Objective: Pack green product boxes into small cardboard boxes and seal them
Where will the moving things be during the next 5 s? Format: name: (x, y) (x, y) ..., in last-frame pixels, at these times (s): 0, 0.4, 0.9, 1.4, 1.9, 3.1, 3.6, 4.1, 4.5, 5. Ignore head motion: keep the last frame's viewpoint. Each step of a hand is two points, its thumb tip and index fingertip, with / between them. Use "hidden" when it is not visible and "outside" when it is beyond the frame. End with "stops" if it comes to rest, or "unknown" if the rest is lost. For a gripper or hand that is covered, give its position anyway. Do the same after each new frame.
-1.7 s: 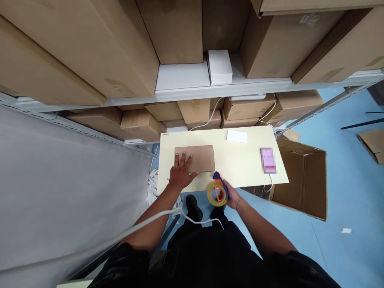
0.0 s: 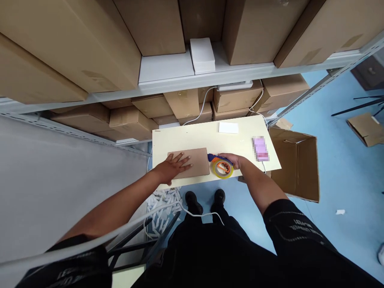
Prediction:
small brown cardboard box: (189, 163) (190, 163) (195, 154) (197, 153) (197, 152) (201, 163) (200, 148) (200, 151) (197, 152) (195, 150)
orange and blue tape dispenser: (221, 165) (221, 163) (214, 198) (209, 191) (232, 180) (238, 157) stops
left hand: (172, 183)/(192, 165) (175, 183)/(189, 164) (201, 174)/(194, 151) (208, 171)/(198, 152) (212, 169)/(198, 152) (186, 150)/(183, 150) (175, 146)/(174, 146) (179, 153)/(178, 150) (181, 153)/(179, 152) (179, 147)/(175, 146)
right hand: (217, 155)/(216, 163) (220, 153)/(218, 160) (217, 185)/(210, 192) (203, 174)/(201, 179) (234, 177)/(236, 186) (216, 152)/(212, 161) (209, 148)/(210, 145) (209, 148)/(212, 143) (214, 147)/(216, 143) (225, 150)/(222, 151)

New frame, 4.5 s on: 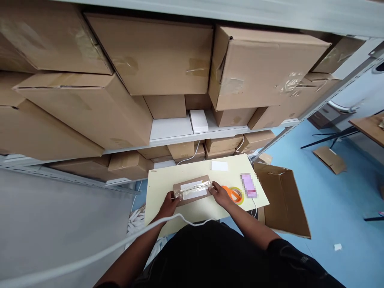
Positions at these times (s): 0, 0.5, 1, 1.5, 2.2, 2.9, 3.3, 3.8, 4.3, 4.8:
white adhesive label: (220, 166) (220, 166) (220, 166) (220, 166) (221, 165) (220, 164) (221, 163) (210, 157) (207, 163) (198, 169)
left hand: (180, 196)/(177, 194) (178, 190)/(173, 189) (192, 177)/(194, 178) (217, 168)/(219, 167) (217, 167)/(217, 167) (216, 167)/(216, 167) (215, 163)/(218, 163) (213, 165)/(211, 159) (207, 156)/(206, 160) (194, 164)/(194, 167)
right hand: (210, 188)/(211, 183) (220, 191)/(217, 191) (219, 171)/(218, 169) (233, 176)/(231, 176) (235, 176)/(233, 177) (231, 172)/(229, 172) (227, 167)/(228, 162) (221, 168)/(218, 162) (216, 170)/(212, 161) (216, 170)/(213, 161)

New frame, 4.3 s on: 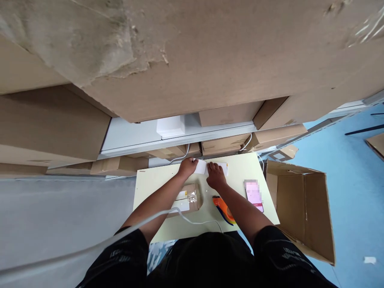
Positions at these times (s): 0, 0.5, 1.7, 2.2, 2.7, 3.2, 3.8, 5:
white adhesive label: (200, 166) (189, 173) (132, 234) (146, 247) (177, 248) (191, 237) outside (116, 261)
left hand: (198, 159)/(197, 165) (182, 169)/(181, 173) outside/(68, 281) outside outside outside outside outside
right hand: (210, 176)/(208, 163) (210, 176)/(208, 163) outside/(98, 259) outside/(117, 278) outside (183, 281)/(195, 239) outside outside

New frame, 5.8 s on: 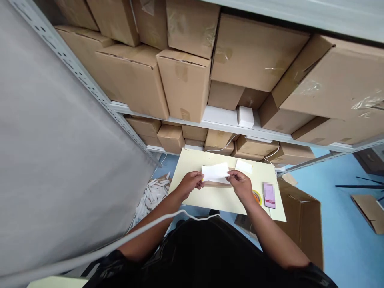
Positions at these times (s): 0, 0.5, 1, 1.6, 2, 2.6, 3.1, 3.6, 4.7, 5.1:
small brown cardboard box: (216, 182) (216, 182) (216, 182) (216, 182) (215, 174) (216, 173) (257, 165) (306, 196) (285, 214) (285, 214)
white adhesive label: (215, 173) (215, 179) (211, 179) (210, 179) (207, 176) (212, 176) (252, 166) (298, 195) (287, 214) (287, 214)
left hand: (205, 173)/(203, 179) (212, 173)/(211, 178) (210, 173)/(207, 171) (210, 176)/(213, 167) (208, 176)/(201, 168) (209, 175)/(205, 166) (256, 158)/(253, 150) (338, 189)/(329, 183) (295, 176)/(287, 178) (283, 170)/(276, 173)
right hand: (228, 176)/(227, 174) (233, 174)/(230, 178) (229, 178)/(228, 177) (226, 176)/(226, 169) (235, 176)/(236, 169) (233, 175)/(233, 170) (290, 178)/(286, 174) (375, 227)/(362, 220) (302, 240)/(298, 243) (298, 230)/(293, 232)

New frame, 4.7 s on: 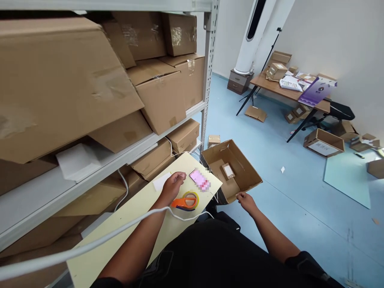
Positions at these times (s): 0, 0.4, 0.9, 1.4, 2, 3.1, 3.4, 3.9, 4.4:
left hand: (184, 174)/(186, 176) (170, 183)/(174, 184) (177, 194)/(179, 194) (189, 236)/(188, 231) outside unknown
right hand: (237, 194)/(237, 198) (230, 192)/(230, 195) (227, 187)/(227, 189) (222, 191)/(222, 193) (197, 254)/(197, 250) outside outside outside outside

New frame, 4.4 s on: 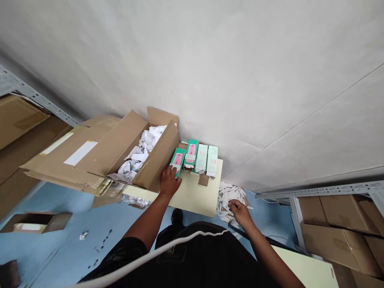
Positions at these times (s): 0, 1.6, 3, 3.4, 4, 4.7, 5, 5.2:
green product box: (177, 162) (280, 256) outside outside outside outside outside outside
right hand: (229, 203)/(227, 204) (282, 255)/(273, 245) outside outside outside outside outside outside

